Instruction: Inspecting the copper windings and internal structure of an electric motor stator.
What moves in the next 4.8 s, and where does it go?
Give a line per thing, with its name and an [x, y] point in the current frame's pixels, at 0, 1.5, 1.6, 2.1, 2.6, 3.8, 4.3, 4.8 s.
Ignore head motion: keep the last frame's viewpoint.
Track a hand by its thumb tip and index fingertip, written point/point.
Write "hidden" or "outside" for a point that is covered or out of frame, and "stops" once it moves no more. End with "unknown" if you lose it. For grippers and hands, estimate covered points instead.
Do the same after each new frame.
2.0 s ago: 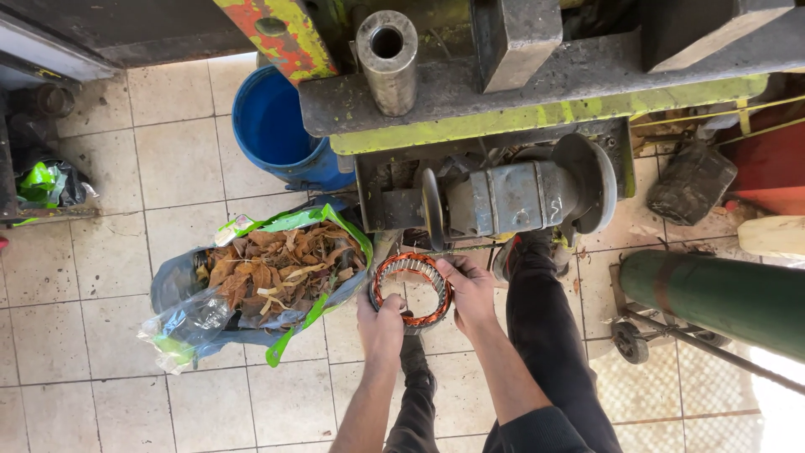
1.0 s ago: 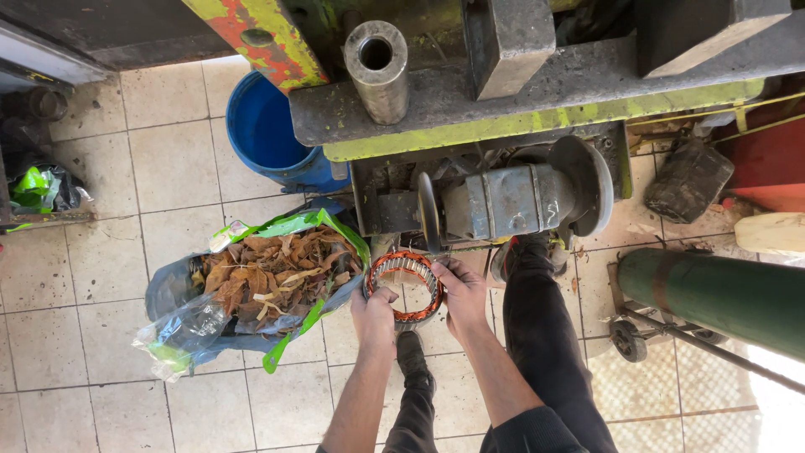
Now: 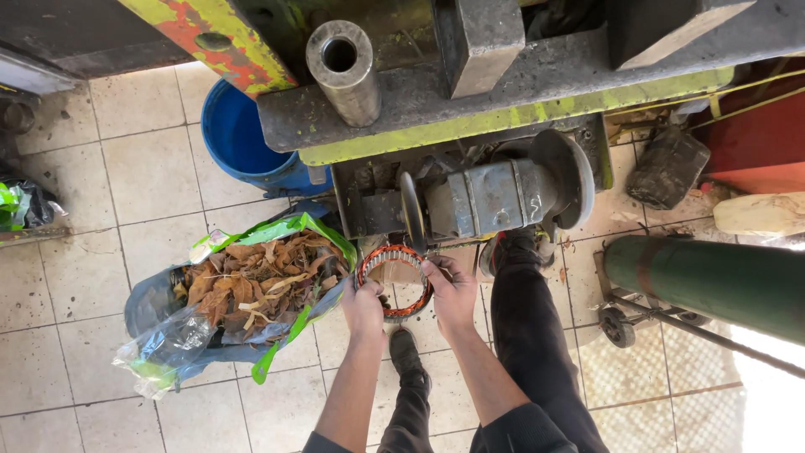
copper-wound stator ring: [394, 284] [403, 307] [401, 308] [404, 315] [406, 301] stops
left hand: [376, 289]/[360, 274] [387, 313]/[366, 290] [385, 316]/[363, 292] [378, 318]/[377, 290] [383, 304]/[379, 279] [384, 301]/[372, 280] [384, 302]/[375, 282] [385, 306]/[378, 289]
right hand: [423, 263]/[426, 263] [428, 283]/[431, 277] [440, 279]/[436, 271] [424, 279]/[419, 274] [429, 270]/[427, 264] [415, 268]/[420, 264] stops

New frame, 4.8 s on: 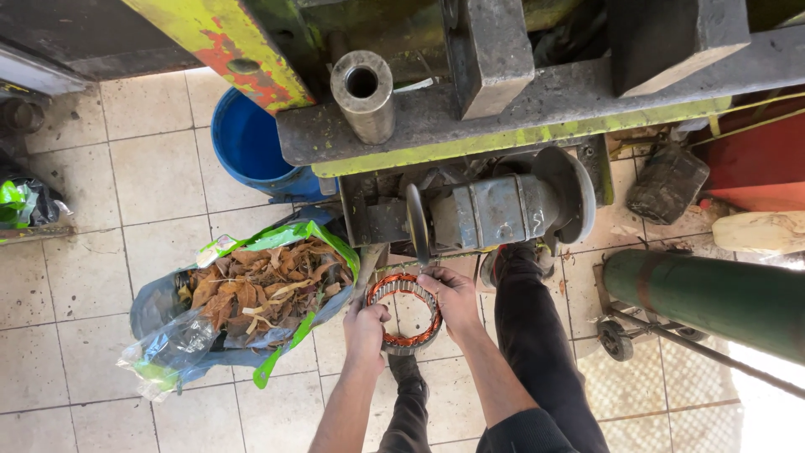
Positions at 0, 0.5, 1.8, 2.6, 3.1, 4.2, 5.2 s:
copper-wound stator ring: [404, 312] [412, 325] [423, 340] [416, 343] [419, 330] [424, 303] [426, 302]
left hand: [386, 314]/[379, 297] [390, 328]/[386, 300] [399, 294]/[402, 285] [407, 302]/[388, 294] [415, 281]/[408, 269] [432, 261]/[421, 268] [434, 263]/[425, 267]
right hand: [415, 280]/[420, 279] [440, 279]/[432, 287] [447, 273]/[433, 305] [428, 275]/[424, 310] [437, 265]/[436, 293] [444, 243]/[458, 261] [445, 248]/[450, 260]

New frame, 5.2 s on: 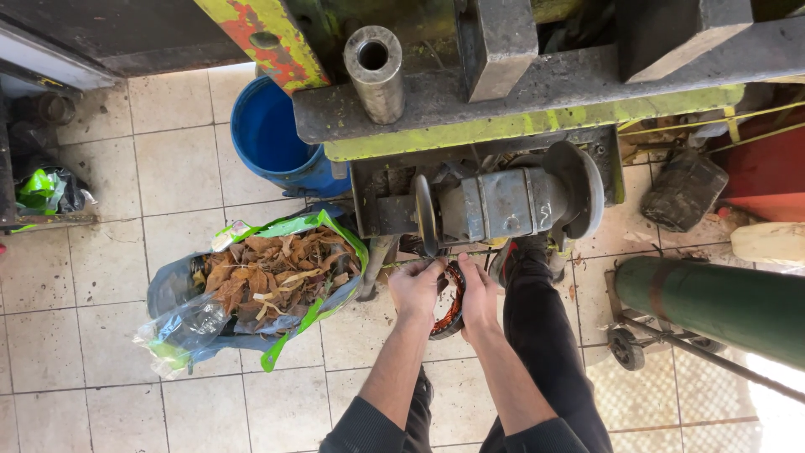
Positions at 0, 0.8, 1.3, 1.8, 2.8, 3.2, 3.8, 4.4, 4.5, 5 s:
copper-wound stator ring: [433, 299] [428, 301] [418, 299] [419, 306] [412, 312] [414, 303] [413, 301] [409, 298] [409, 299] [407, 313]
left hand: [442, 263]/[434, 266] [443, 270]/[437, 270] [436, 271]/[432, 273] [402, 336]/[398, 339] [389, 324]/[388, 295] [391, 312]/[389, 288] [394, 307]/[390, 293] [390, 304]/[387, 285] [388, 305]/[386, 287] [382, 316]/[385, 295]
right hand: [453, 245]/[458, 258] [470, 255]/[448, 261] [465, 258]/[444, 268] [453, 274]/[440, 270] [432, 281]/[431, 276] [438, 275]/[437, 269] [433, 271]/[436, 268] [433, 271]/[435, 270] [433, 272]/[435, 271] [426, 286]/[429, 278]

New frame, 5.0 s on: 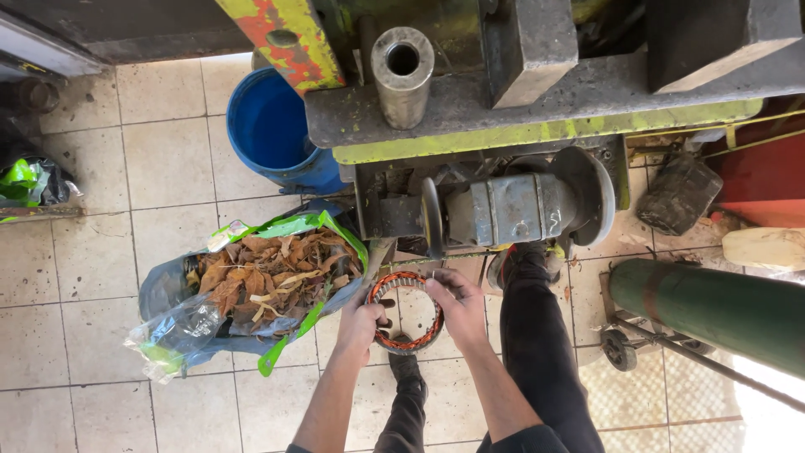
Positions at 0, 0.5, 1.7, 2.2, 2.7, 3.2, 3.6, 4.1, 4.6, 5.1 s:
copper-wound stator ring: [406, 312] [414, 313] [415, 297] [413, 299] [411, 301] [424, 311] [437, 310] [442, 309] [437, 300] [434, 298]
left hand: [380, 315]/[382, 293] [392, 321]/[391, 294] [395, 303]/[383, 276] [395, 306]/[384, 280] [393, 307]/[381, 280] [405, 322]/[398, 297] [425, 277]/[413, 267] [431, 267]/[436, 273] [436, 267]/[433, 266] [437, 264]/[437, 264]
right hand: [427, 286]/[429, 278] [435, 283]/[437, 274] [424, 267]/[432, 263] [423, 268]/[431, 264] [422, 270]/[429, 267] [454, 258]/[436, 272] [461, 265]/[447, 285] [453, 259]/[446, 282] [451, 254]/[444, 271] [453, 256]/[443, 271]

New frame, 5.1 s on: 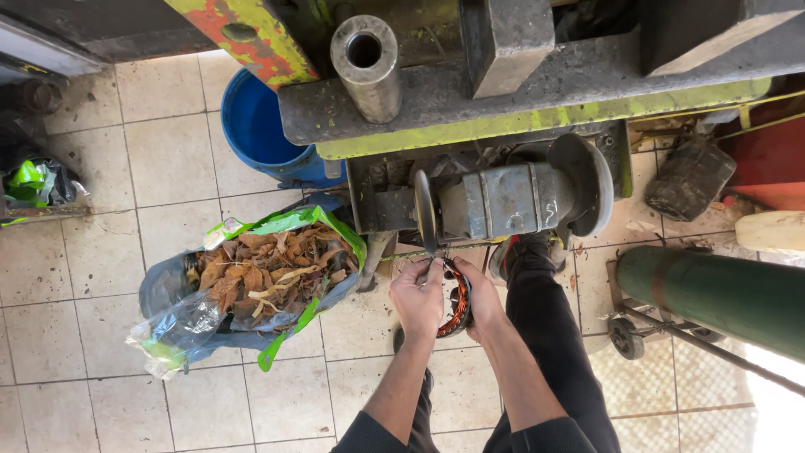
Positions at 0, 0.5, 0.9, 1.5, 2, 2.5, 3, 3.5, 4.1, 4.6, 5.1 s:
copper-wound stator ring: [436, 297] [437, 296] [437, 295] [436, 295] [437, 295] [437, 295] [438, 296] [427, 297] [405, 301] [408, 318] [414, 304]
left hand: [439, 263]/[438, 263] [440, 262]/[440, 263] [442, 262]/[441, 263] [439, 263]/[439, 263] [439, 264]/[439, 266] [439, 263]/[440, 265] [440, 264]/[441, 264] [443, 280]/[437, 273] [389, 322]/[372, 292] [380, 330]/[387, 309] [395, 315]/[394, 300]
right hand: [456, 255]/[446, 269] [454, 255]/[446, 267] [451, 252]/[446, 263] [455, 252]/[449, 263] [452, 253]/[447, 264] [453, 254]/[447, 266] [455, 251]/[446, 265] [456, 253]/[437, 269] [445, 267]/[418, 273] [435, 284]/[428, 277] [443, 267]/[440, 269]

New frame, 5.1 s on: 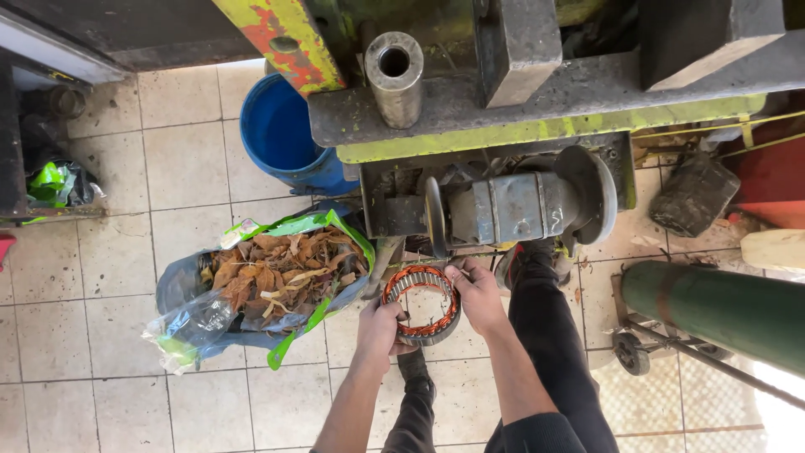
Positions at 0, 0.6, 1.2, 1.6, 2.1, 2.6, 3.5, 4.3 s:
copper-wound stator ring: [419, 305] [412, 295] [408, 293] [405, 293] [404, 293] [406, 313] [444, 335] [441, 320]
left hand: [400, 314]/[399, 301] [388, 303]/[385, 293] [387, 298]/[385, 295] [387, 298]/[383, 295] [388, 299]/[384, 295] [386, 324]/[388, 317] [430, 313]/[402, 297] [439, 284]/[431, 278]
right hand: [448, 270]/[444, 271] [445, 262]/[443, 269] [438, 264]/[440, 274] [435, 266]/[438, 273] [434, 266]/[436, 273] [431, 282]/[430, 277] [496, 285]/[455, 299] [488, 272]/[456, 282]

